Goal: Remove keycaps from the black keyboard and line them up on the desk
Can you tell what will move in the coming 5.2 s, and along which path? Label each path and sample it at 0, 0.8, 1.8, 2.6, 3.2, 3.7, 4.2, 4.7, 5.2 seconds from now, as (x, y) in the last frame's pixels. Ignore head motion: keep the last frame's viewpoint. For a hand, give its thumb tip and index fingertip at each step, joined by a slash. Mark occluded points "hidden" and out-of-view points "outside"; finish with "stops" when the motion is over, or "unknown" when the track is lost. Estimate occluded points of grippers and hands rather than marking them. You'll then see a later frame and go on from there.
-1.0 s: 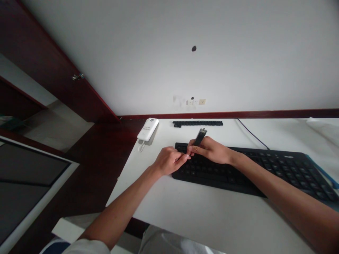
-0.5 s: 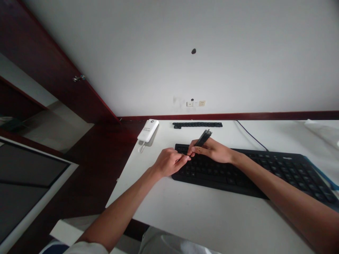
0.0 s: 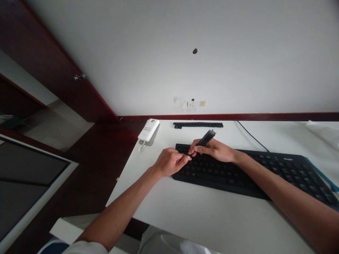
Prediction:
left hand: (189, 157)/(191, 160) (189, 158)/(191, 161) (195, 162)/(195, 157) (193, 162)/(196, 156) (194, 166)/(197, 158) (203, 191)/(197, 158) (204, 193)/(196, 159) (195, 172)/(192, 158) (193, 167)/(196, 162)
right hand: (194, 148)/(191, 154) (195, 151)/(191, 155) (194, 142)/(197, 150) (193, 144)/(194, 151) (191, 143)/(194, 151) (192, 143)/(194, 150) (191, 145)/(194, 152) (191, 150)/(194, 157) (193, 154)/(194, 157)

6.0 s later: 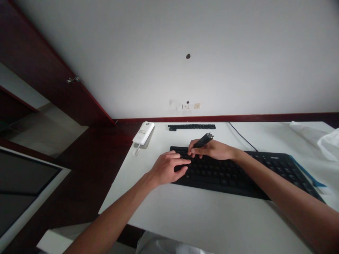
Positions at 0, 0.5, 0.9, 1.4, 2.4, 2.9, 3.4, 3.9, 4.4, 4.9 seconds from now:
black keycap puller: (201, 143) (208, 131) (209, 131) (209, 130) (208, 130) (208, 129) (209, 128) (211, 127) (217, 125) (217, 125)
black keycap: hidden (181, 159) (178, 156) (174, 142) (178, 131) stops
black keycap: hidden hidden hidden hidden hidden hidden hidden hidden (188, 155) (184, 137)
left hand: (187, 167)/(191, 162) (183, 161)/(185, 157) (179, 156)/(180, 156) (173, 141)/(174, 141) (180, 133)/(179, 132) (178, 132)/(177, 129) (178, 132)/(178, 128) (180, 131)/(180, 129) (189, 165)/(189, 160) (183, 139)/(182, 137)
right hand: (192, 151)/(189, 154) (197, 134)/(197, 139) (198, 134)/(197, 140) (198, 133)/(197, 139) (198, 132)/(197, 139) (199, 130)/(197, 137) (199, 130)/(197, 138) (200, 129)/(198, 136) (205, 124)/(204, 132) (205, 123)/(204, 131)

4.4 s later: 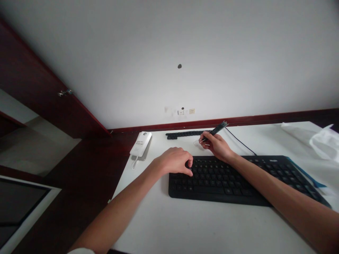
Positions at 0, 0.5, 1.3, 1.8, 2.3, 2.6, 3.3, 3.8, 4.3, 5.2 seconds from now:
black keycap: (189, 165) (182, 146) (180, 141) (179, 139) stops
left hand: (191, 176)/(190, 170) (182, 148)/(181, 146) (181, 143)/(181, 143) (179, 141)/(180, 140) (179, 140)/(180, 134) (178, 140)/(179, 133) (175, 142)/(163, 127) (175, 141)/(166, 126) stops

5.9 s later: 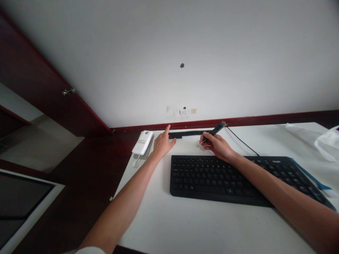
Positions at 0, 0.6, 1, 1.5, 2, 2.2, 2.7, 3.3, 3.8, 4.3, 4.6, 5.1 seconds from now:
black keycap puller: (214, 132) (214, 132) (214, 132) (214, 133) (208, 140) (207, 142) (205, 144) (202, 146) (201, 145) (200, 145) (200, 146) (196, 155)
left hand: (174, 139)/(169, 125) (179, 140)/(181, 132) (180, 141)/(182, 137) (184, 142)/(186, 141) (208, 187)/(199, 168) (210, 190)/(199, 169) (213, 200)/(199, 168) (212, 200)/(199, 169) (212, 199)/(198, 170) (212, 200)/(198, 170) (212, 199)/(198, 170) (207, 194)/(200, 174)
right hand: (203, 132)/(202, 140) (203, 132)/(202, 140) (203, 132)/(202, 140) (203, 134)/(202, 141) (196, 145)/(198, 154) (195, 149)/(199, 157) (194, 152)/(197, 161) (192, 155)/(194, 164) (192, 155)/(194, 163) (191, 155)/(195, 163) (192, 157)/(195, 165) (190, 164)/(195, 168)

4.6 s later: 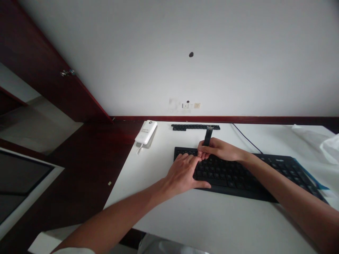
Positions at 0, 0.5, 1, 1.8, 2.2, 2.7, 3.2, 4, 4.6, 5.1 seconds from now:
black keycap puller: (207, 139) (203, 147) (210, 151) (216, 148) (215, 140) (214, 140) (213, 140) (211, 140) (216, 144) (220, 147)
left hand: (214, 190)/(201, 162) (209, 185)/(204, 166) (209, 184)/(203, 166) (208, 184)/(204, 165) (208, 185)/(206, 159) (209, 186)/(205, 161) (208, 185)/(205, 162) (207, 184)/(205, 162) (208, 184)/(209, 165) (208, 184)/(209, 164)
right hand: (198, 149)/(200, 157) (196, 155)/(200, 160) (203, 161)/(201, 163) (209, 158)/(202, 161) (207, 152)/(205, 156) (206, 151)/(205, 156) (205, 152)/(202, 154) (203, 153)/(200, 156) unknown

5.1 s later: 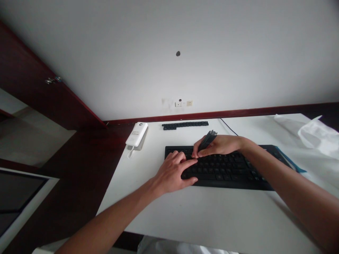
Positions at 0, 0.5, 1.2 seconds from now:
black keycap puller: (205, 143) (207, 133) (224, 134)
black keycap: hidden (193, 152) (186, 159)
left hand: (197, 180)/(198, 161) (197, 179)/(197, 157) (187, 161)/(190, 156)
right hand: (200, 156)/(196, 159) (198, 142)/(195, 148) (221, 143)/(233, 145)

